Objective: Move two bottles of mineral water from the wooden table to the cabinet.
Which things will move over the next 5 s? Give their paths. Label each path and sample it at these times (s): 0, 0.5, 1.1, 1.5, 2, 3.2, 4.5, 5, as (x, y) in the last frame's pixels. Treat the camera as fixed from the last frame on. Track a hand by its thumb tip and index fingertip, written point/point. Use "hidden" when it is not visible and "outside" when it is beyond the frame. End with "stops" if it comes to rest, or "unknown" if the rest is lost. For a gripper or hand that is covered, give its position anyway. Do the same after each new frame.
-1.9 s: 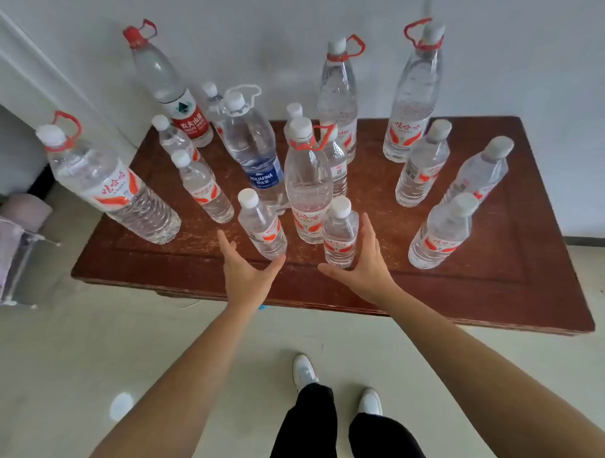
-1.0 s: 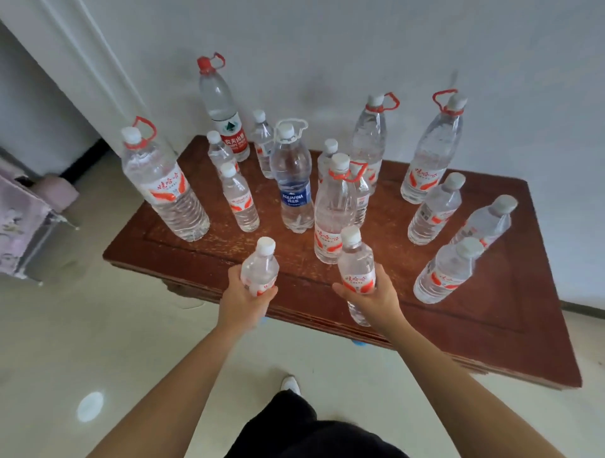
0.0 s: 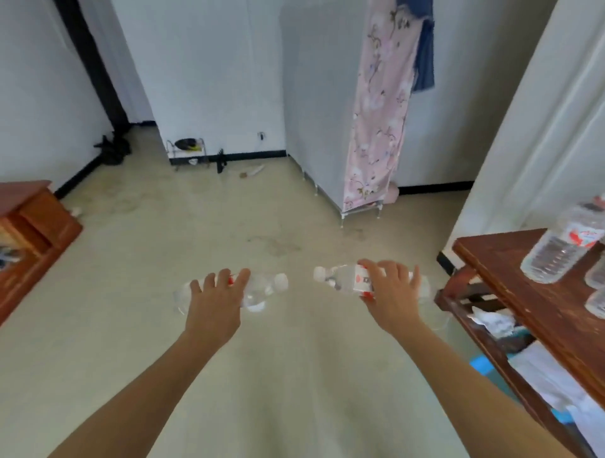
small clear water bottle with red-white label: (230, 293) outside outside outside outside outside outside outside
small clear water bottle with red-white label: (371, 280) (135, 275) outside outside outside outside outside outside
left hand: (221, 319)/(237, 281) outside outside outside outside outside outside outside
right hand: (361, 301)/(364, 267) (137, 297)/(121, 265) outside outside outside outside outside outside

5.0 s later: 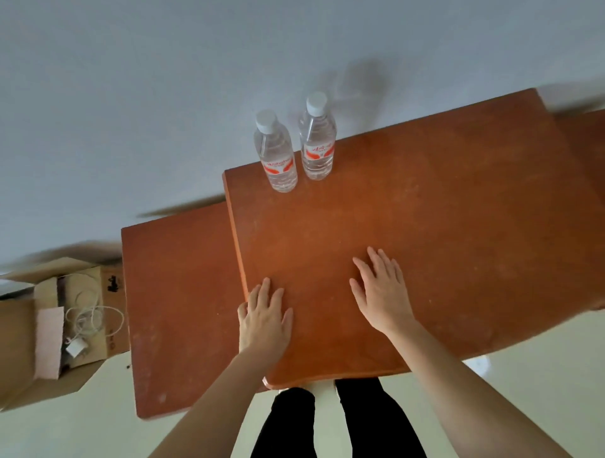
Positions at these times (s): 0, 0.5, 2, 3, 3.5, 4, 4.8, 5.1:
left hand: (290, 306)/(280, 287) (318, 318)/(302, 253) unknown
right hand: (353, 279)/(357, 261) (436, 360)/(490, 310) unknown

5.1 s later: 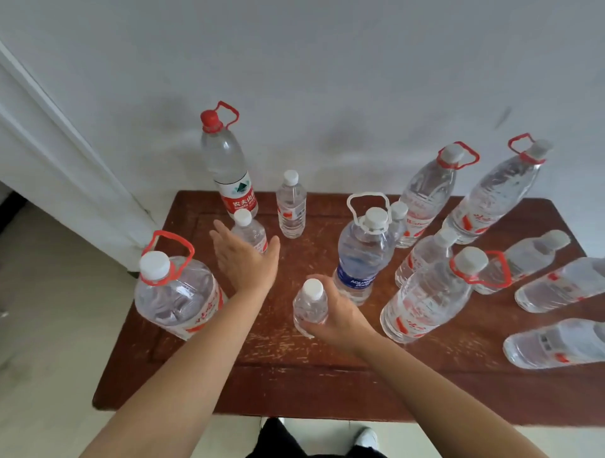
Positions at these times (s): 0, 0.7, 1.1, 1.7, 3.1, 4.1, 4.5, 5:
small clear water bottle with red-white label: (251, 236) (267, 302) (268, 318) (329, 346) hidden hidden hidden hidden
small clear water bottle with red-white label: (311, 307) (338, 316) (340, 319) (461, 445) hidden hidden hidden hidden
left hand: (277, 237)/(217, 221) (293, 303)/(257, 280) (299, 323)/(254, 296) (343, 379)/(354, 327) unknown
right hand: (297, 322)/(307, 280) (327, 335)/(344, 288) (319, 341)/(335, 308) (426, 457)/(474, 446) unknown

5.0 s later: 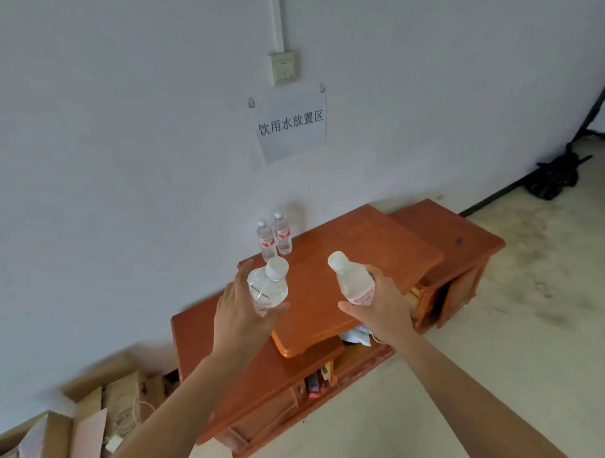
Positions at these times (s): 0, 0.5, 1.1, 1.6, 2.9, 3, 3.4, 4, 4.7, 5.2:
small clear water bottle with red-white label: (266, 291) (270, 232) (295, 235) (298, 237) (300, 231) stops
small clear water bottle with red-white label: (356, 283) (329, 223) (325, 220) (317, 228) (316, 223) stops
left hand: (289, 303)/(252, 262) (284, 230)/(262, 216) (308, 226)/(290, 219) (308, 227)/(292, 225) (468, 143)/(473, 116) (569, 157)/(577, 121) unknown
right hand: (338, 306)/(356, 270) (310, 223)/(322, 203) (317, 219)/(322, 209) (315, 227)/(317, 217) (550, 194)/(590, 168) outside unknown

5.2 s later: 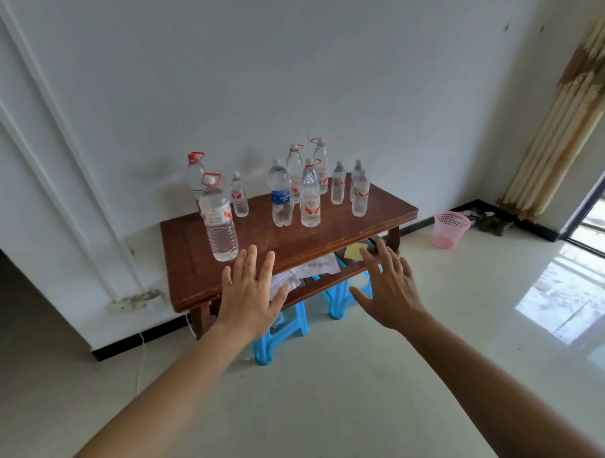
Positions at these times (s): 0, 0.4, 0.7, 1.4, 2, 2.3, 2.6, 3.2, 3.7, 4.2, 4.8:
small clear water bottle with red-white label: (360, 194) (360, 194) (360, 194) (361, 192) (361, 200) (374, 203) (401, 208) outside hidden hidden hidden
small clear water bottle with red-white label: (356, 177) (356, 177) (356, 177) (356, 177) (361, 175) (370, 181) (374, 189) (547, 359) hidden hidden hidden
left hand: (286, 280)/(268, 250) (353, 215)/(343, 198) (370, 199)/(356, 183) (373, 191)/(351, 187) (373, 195)/(357, 199) (377, 197)/(370, 202) (404, 206)/(403, 204) outside unknown
right hand: (349, 289)/(362, 249) (415, 224)/(435, 202) (420, 200)/(434, 182) (374, 185)/(374, 169) (363, 183)/(357, 170) (373, 185)/(362, 178) (383, 195)/(366, 183) (553, 369)/(575, 366) unknown

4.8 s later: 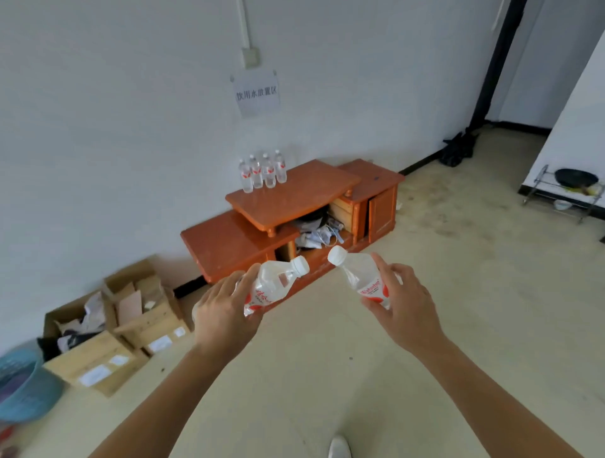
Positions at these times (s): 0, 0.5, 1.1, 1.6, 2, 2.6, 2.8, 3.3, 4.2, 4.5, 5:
small clear water bottle with red-white label: (259, 288) (261, 171) (254, 150) (261, 172) (256, 177) (255, 173) (255, 173) hidden hidden hidden hidden
small clear water bottle with red-white label: (371, 280) (317, 171) (298, 148) (291, 166) (290, 172) (290, 174) (290, 174) (290, 174) hidden hidden hidden
left hand: (262, 313)/(256, 272) (268, 191)/(252, 167) (263, 159)/(250, 151) (268, 175)/(256, 174) (262, 179)/(252, 179) (249, 136)/(243, 133) (269, 118)/(265, 115) (351, 95)/(357, 85) unknown
right hand: (363, 301)/(376, 256) (311, 183)/(322, 160) (292, 155)/(298, 142) (289, 171)/(292, 163) (287, 175)/(292, 170) (285, 139)/(291, 132) (298, 127)/(304, 118) (374, 118)/(394, 106) unknown

